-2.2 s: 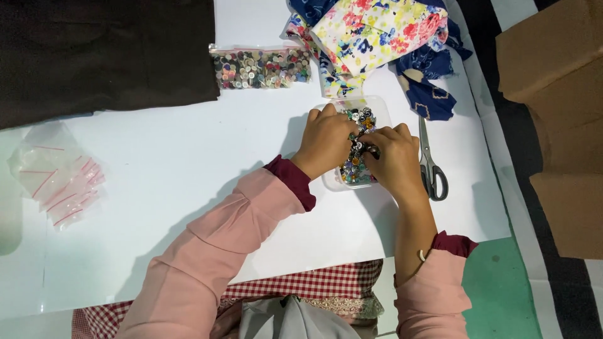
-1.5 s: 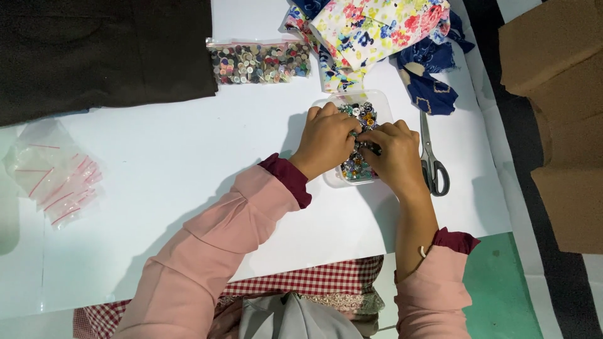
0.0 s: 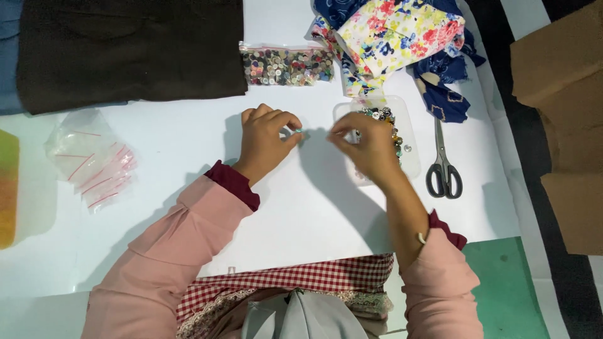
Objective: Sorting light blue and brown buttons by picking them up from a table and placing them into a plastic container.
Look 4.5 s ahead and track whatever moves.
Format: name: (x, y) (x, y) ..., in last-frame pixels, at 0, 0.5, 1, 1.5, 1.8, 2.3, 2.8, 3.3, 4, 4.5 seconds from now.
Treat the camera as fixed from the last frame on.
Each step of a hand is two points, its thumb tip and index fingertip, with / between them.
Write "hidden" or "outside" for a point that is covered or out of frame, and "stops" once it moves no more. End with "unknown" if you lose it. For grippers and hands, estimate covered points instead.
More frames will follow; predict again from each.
light blue button: (301, 137) (274, 129) stops
light blue button: hidden hidden hidden hidden hidden hidden hidden (335, 143) (275, 135) (275, 136)
left hand: (296, 134)/(298, 128) (274, 132)/(275, 127) (292, 138)/(295, 124) (382, 166)/(384, 163) (376, 162)/(378, 168) (379, 161)/(380, 167) (383, 163)/(388, 162) (330, 147)/(332, 140) (274, 139)/(274, 132) (295, 145)/(297, 138)
right hand: (331, 139)/(331, 133) (289, 130)/(282, 127) (329, 123)/(327, 117) (410, 157)/(405, 153) (412, 158)/(407, 154) (409, 159)/(405, 152) (409, 158)/(405, 152) (369, 140)/(371, 135) (293, 136)/(292, 131) (356, 138)/(354, 128)

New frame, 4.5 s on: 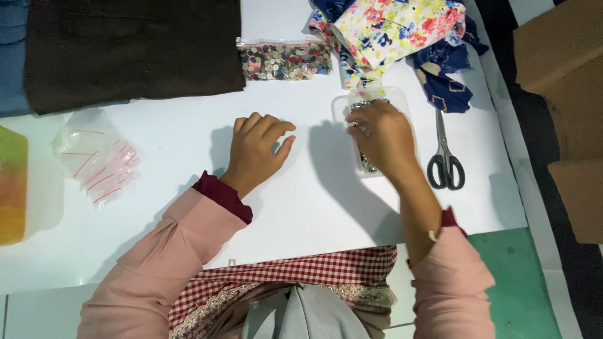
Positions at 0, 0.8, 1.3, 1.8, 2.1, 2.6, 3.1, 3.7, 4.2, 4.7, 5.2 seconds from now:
light blue button: hidden hidden hidden hidden hidden (328, 137) hidden hidden (287, 137) stops
left hand: (291, 137)/(293, 129) (363, 157)/(364, 161) (369, 156)/(372, 159) (368, 154)/(368, 160) (377, 155)/(377, 153) (292, 131)/(293, 130) (268, 139)/(268, 138) (283, 134)/(285, 130) (380, 164)/(381, 165) (372, 155)/(373, 164) (377, 156)/(377, 163)
right hand: (353, 128)/(350, 119) (401, 158)/(404, 155) (397, 160)/(395, 157) (386, 164)/(390, 159) (398, 158)/(396, 152) (331, 141)/(335, 137) (292, 139)/(294, 137) (354, 126)/(356, 124) (409, 158)/(404, 154) (407, 155)/(403, 155) (404, 157)/(402, 153)

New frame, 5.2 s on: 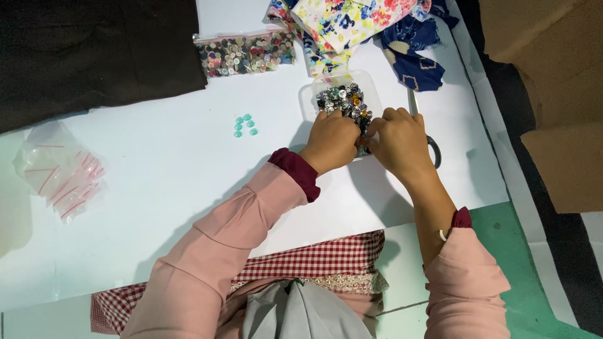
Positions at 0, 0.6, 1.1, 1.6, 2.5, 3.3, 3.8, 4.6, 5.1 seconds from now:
light blue button: hidden hidden hidden (260, 134) (237, 138) stops
small clear zip bag: hidden hidden hidden hidden hidden (25, 164) (29, 169) (119, 114) (174, 121)
left hand: (348, 143)/(349, 149) (352, 145)/(357, 151) (352, 148)/(352, 145) (262, 137)/(253, 132) (207, 138)/(202, 132) (33, 193)/outside (48, 192)/(14, 171) (134, 110)/(133, 110) (189, 119)/(179, 123)
right hand: (374, 141)/(372, 136) (375, 142)/(377, 134) (372, 142)/(375, 134) (326, 128)/(326, 120) (253, 128)/(253, 125) (77, 164)/(58, 158) (59, 173)/(60, 173) (145, 103)/(137, 100) (179, 112)/(177, 107)

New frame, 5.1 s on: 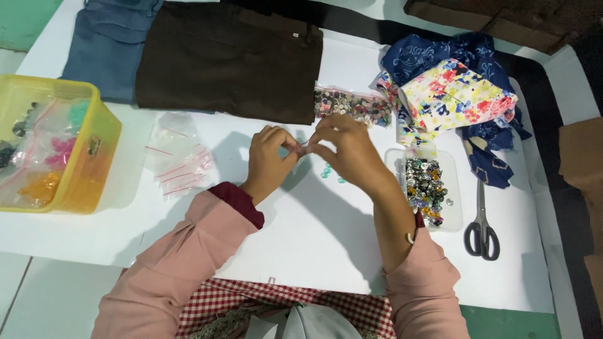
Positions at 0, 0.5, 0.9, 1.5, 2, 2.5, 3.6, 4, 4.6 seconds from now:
left hand: (298, 148)/(293, 150) (317, 160)/(300, 154) (319, 161)/(313, 140) (317, 159)/(310, 135) (320, 158)/(309, 128) stops
right hand: (309, 144)/(310, 140) (311, 155)/(306, 147) (311, 158)/(312, 151) (341, 161)/(332, 155) (340, 143)/(332, 138) (311, 144)/(310, 133) (340, 164)/(330, 159) (319, 141)/(319, 128) (343, 138)/(339, 127)

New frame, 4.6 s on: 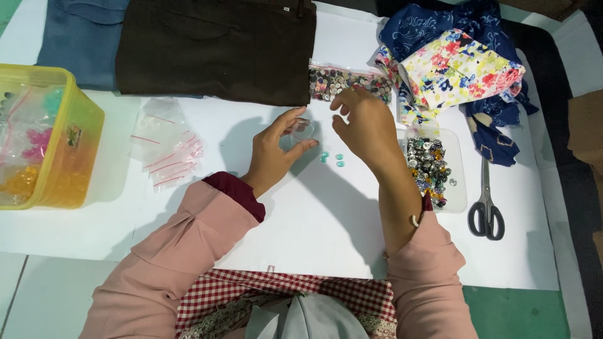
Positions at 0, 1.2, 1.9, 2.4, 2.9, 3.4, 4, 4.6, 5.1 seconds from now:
small clear zip bag: (301, 130) (302, 132) (302, 131) (303, 130) (302, 131) (300, 131) (299, 133) (249, 132) (36, 111)
left hand: (315, 144)/(303, 111) (317, 142)/(303, 110) (317, 144)/(304, 110) (317, 143)/(306, 110) (318, 143)/(299, 103) (316, 140)/(295, 98) (305, 133)/(293, 97) (234, 125)/(245, 121) (2, 98)/outside
right hand: (339, 119)/(334, 108) (301, 129)/(302, 118) (340, 154)/(342, 142) (346, 157)/(337, 151) (311, 123)/(310, 112) (319, 123)/(303, 115) (309, 125)/(303, 121) (250, 133)/(250, 110) (30, 92)/(35, 85)

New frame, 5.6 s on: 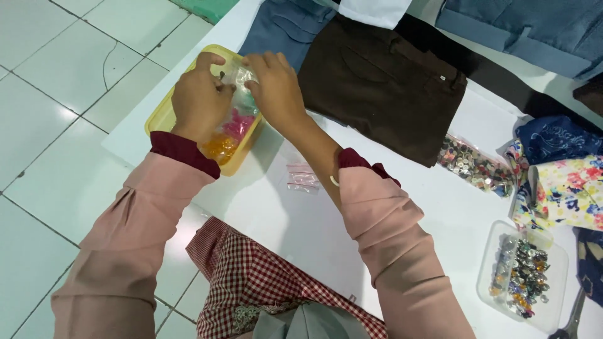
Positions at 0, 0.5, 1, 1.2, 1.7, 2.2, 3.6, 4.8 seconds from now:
small clear zip bag: (241, 85) (241, 98) (255, 96) (255, 96) (255, 96) hidden hidden hidden
left hand: (227, 87)/(222, 65) (227, 96)/(234, 92) (250, 83)/(263, 69) (337, 124)/(352, 115) (483, 222)/(497, 218) (529, 269)/(533, 268) (542, 273)/(534, 273) (447, 211)/(447, 211)
right hand: (250, 84)/(245, 62) (268, 91)/(264, 104) (280, 107)/(271, 102) (323, 150)/(325, 142) (514, 246)/(517, 233) (548, 283)/(551, 265) (554, 281)/(554, 274) (472, 228)/(471, 226)

